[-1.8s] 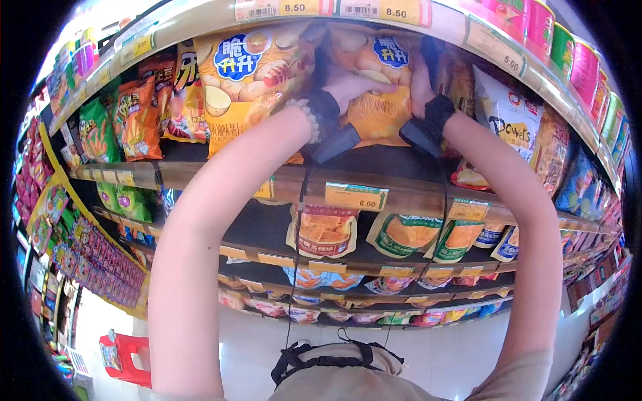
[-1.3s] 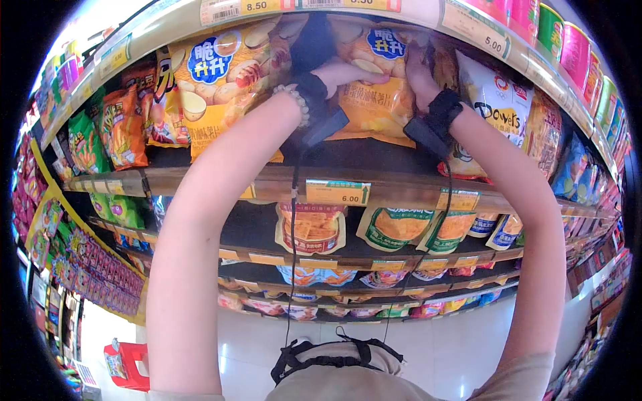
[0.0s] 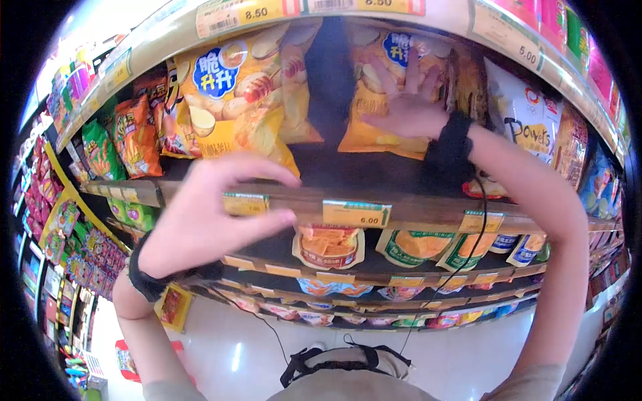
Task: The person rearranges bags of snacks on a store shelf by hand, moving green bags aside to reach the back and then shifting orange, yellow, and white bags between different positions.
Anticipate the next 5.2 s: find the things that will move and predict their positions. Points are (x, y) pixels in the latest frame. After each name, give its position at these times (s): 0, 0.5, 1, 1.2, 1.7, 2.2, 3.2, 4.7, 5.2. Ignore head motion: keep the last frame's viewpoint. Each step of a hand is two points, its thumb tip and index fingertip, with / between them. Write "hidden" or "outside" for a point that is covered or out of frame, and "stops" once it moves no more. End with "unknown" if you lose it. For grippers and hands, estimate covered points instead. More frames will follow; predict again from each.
yellow honey butter potato chip bag: (393, 92) (377, 89) (377, 89) (377, 89) (377, 89) (377, 89) (381, 89) (446, 120) (446, 120)
yellow honey butter potato chip bag: (233, 100) (240, 114) (274, 106) (284, 106) (292, 106) (271, 109) (282, 93) (308, 92) (308, 92)
white Powers snack bag: (524, 122) (524, 122) (524, 122) (524, 122) (524, 122) (524, 122) (524, 122) (510, 139) (514, 140)
left hand: (282, 219)/(286, 178) (228, 138)/(216, 104) (210, 57)/(258, 64) (221, 56)/(267, 67) (232, 52)/(276, 66) (268, 125)/(259, 82) (286, 149)/(321, 73) (495, 172)/(478, 125) (529, 154)/(506, 138)
right hand: (367, 117)/(370, 59) (268, 43)/(273, 48) (325, 33)/(308, 43) (331, 34)/(312, 45) (321, 42)/(300, 54) (275, 81)/(295, 73) (371, 146)/(373, 64) (521, 143)/(546, 122) (533, 140)/(526, 133)

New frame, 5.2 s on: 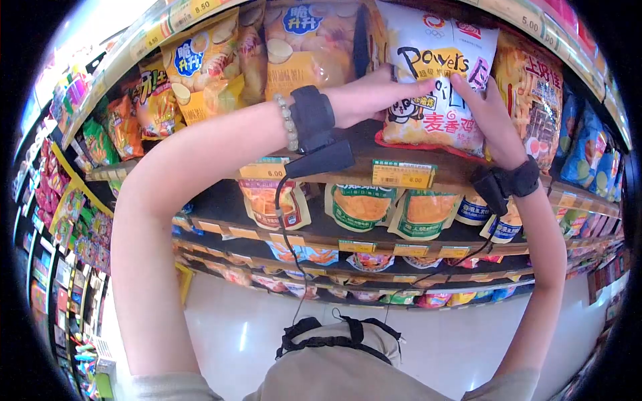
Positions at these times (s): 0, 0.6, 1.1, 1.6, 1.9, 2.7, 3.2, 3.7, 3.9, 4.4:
white Powers snack bag: (436, 80) (375, 80) (326, 78) stops
left hand: (439, 85)/(427, 80) (349, 68)/(350, 67) (306, 76)/(304, 76) (298, 76)/(294, 71) (280, 94)/(263, 77) (338, 336)/(334, 320) (318, 335)/(323, 313) (295, 318)/(305, 299) (263, 312)/(278, 297) (229, 320)/(237, 309)
right hand: (453, 73)/(461, 74) (416, 58)/(407, 38) (341, 66)/(347, 67) (347, 77)/(358, 64) (369, 108)/(400, 53) outside outside/(386, 388) (298, 398)/(296, 384) (247, 387)/(245, 376) (205, 347)/(198, 319)

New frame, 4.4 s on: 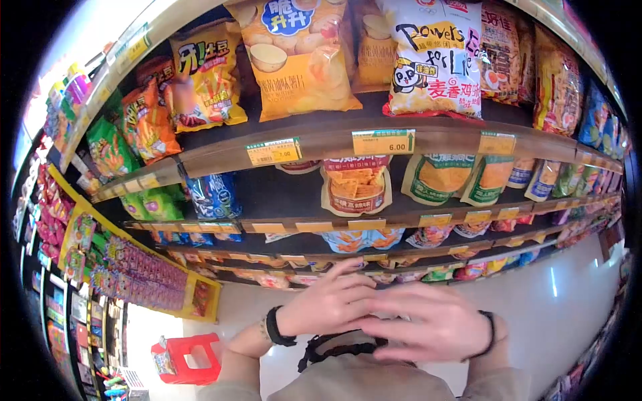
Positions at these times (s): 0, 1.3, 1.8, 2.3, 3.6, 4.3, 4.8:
white Powers snack bag: (436, 58) (436, 58) (436, 58) (463, 46) (512, 67) stops
yellow potato stick bag: (206, 78) (206, 78) (206, 78) (206, 78) (204, 86) (223, 71) (211, 65)
left hand: (369, 320)/(380, 303) (337, 323)/(340, 316) (417, 204)/(425, 167) (465, 98)/(424, 62) (187, 120)/(165, 98) (216, 114)/(209, 104) (209, 101)/(197, 96)
right hand: (384, 357)/(373, 327) (352, 315)/(351, 308) (499, 138)/(505, 115) (485, 99)/(488, 82) (263, 140)/(264, 96) (217, 98)/(237, 65) (203, 124)/(215, 76)

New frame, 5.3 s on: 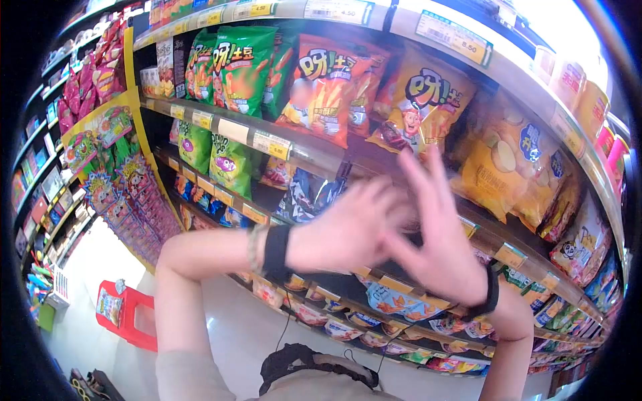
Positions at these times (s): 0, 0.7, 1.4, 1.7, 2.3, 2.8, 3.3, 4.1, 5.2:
yellow honey butter potato chip bag: (502, 160) (502, 160) (502, 160) (502, 160) (502, 160) (502, 160) (502, 160) (502, 160) (548, 200)
yellow potato stick bag: (423, 105) (423, 105) (423, 105) (423, 105) (424, 111) (428, 123) (471, 220) (418, 198) (365, 270)
orange potato stick bag: (321, 90) (321, 90) (321, 90) (321, 90) (326, 91) (333, 89) (401, 105) (417, 114) (417, 114)
left hand: (391, 240)/(413, 203) (341, 381)/(357, 374) (450, 348)/(486, 295) (424, 196)/(433, 149) (320, 94)/(302, 71) (325, 95)/(323, 82) (398, 103)/(398, 88) (399, 241)/(396, 187) (349, 284)/(346, 252)
right hand: (387, 234)/(407, 154) (340, 392)/(318, 340) (458, 338)/(463, 282) (474, 228)/(480, 179) (428, 105)/(427, 106) (453, 106)/(454, 113) (512, 239)/(506, 227) (481, 212)/(486, 224) (553, 210)/(557, 202)

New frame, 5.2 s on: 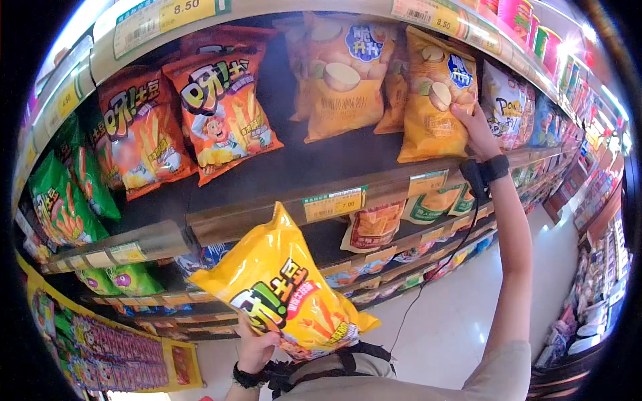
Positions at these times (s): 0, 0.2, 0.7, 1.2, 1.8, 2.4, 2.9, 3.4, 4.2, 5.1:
yellow honey butter potato chip bag: (438, 97) (437, 97) (432, 85) (432, 85) (431, 94) stops
yellow honey butter potato chip bag: (346, 78) (346, 78) (340, 79) (340, 83) (323, 71) stops
yellow potato stick bag: (286, 296) (297, 288) (288, 305) (282, 315) (299, 319) (264, 342) (251, 335) (250, 329) (228, 340) (218, 334)
orange potato stick bag: (223, 113) (223, 113) (223, 113) (223, 113) (223, 113) (218, 112) (214, 114) (250, 102) (261, 91) (261, 91)
orange potato stick bag: (143, 130) (143, 130) (143, 130) (143, 130) (143, 130) (143, 130) (143, 130) (143, 130) (143, 134) (183, 139)
orange potato stick bag: (229, 42) (229, 42) (229, 42) (229, 42) (229, 42) (229, 42) (220, 43) (224, 47) (196, 54) hidden
left hand: (277, 331)/(256, 296) (288, 329)/(268, 294) (287, 342)/(261, 307) (284, 349)/(259, 314) (298, 352)/(270, 311) (275, 374)/(245, 332) (259, 365)/(237, 327) (255, 360)/(236, 325) (239, 369)/(217, 334) (221, 361)/(208, 325)
right hand: (451, 103)/(451, 91) (450, 101)/(460, 88) (323, 88)/(337, 29) (315, 89)/(311, 39) (407, 101)/(433, 62) (206, 105)/(229, 93) (196, 88)/(205, 72) (230, 68)/(240, 53) (133, 133)/(180, 76) (155, 148)/(182, 100)

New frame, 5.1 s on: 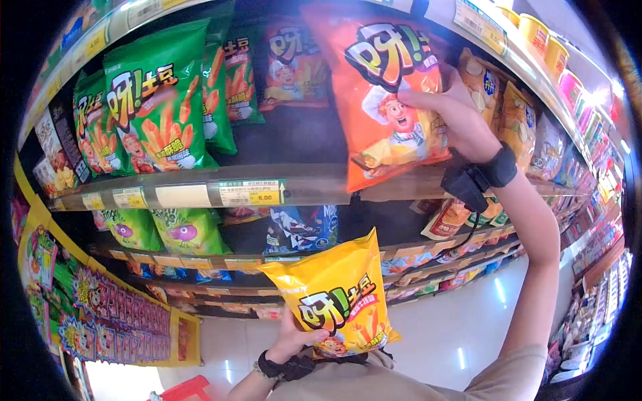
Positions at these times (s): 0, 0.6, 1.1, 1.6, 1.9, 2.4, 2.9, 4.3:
yellow potato stick bag: (334, 299) (317, 299) (310, 306) (289, 308) (276, 312) (285, 318) (317, 311) (393, 291)
orange potato stick bag: (389, 98) (416, 94) (419, 95) stops
orange potato stick bag: (295, 68) (295, 68) (295, 68) (295, 68) (297, 59) (292, 53) (333, 64) (489, 133)
left hand: (326, 330)/(306, 291) (311, 327)/(292, 290) (308, 338)/(283, 299) (288, 348)/(261, 310) (269, 347)/(242, 316) (272, 345)/(251, 314) (306, 341)/(287, 307) (398, 318)/(371, 290)
right hand: (403, 94)/(410, 69) (429, 99)/(438, 79) (426, 102)/(477, 69) (286, 43)/(321, 24) (283, 59)/(312, 38) (276, 59)/(306, 44) (336, 63)/(362, 53) (515, 123)/(522, 112)

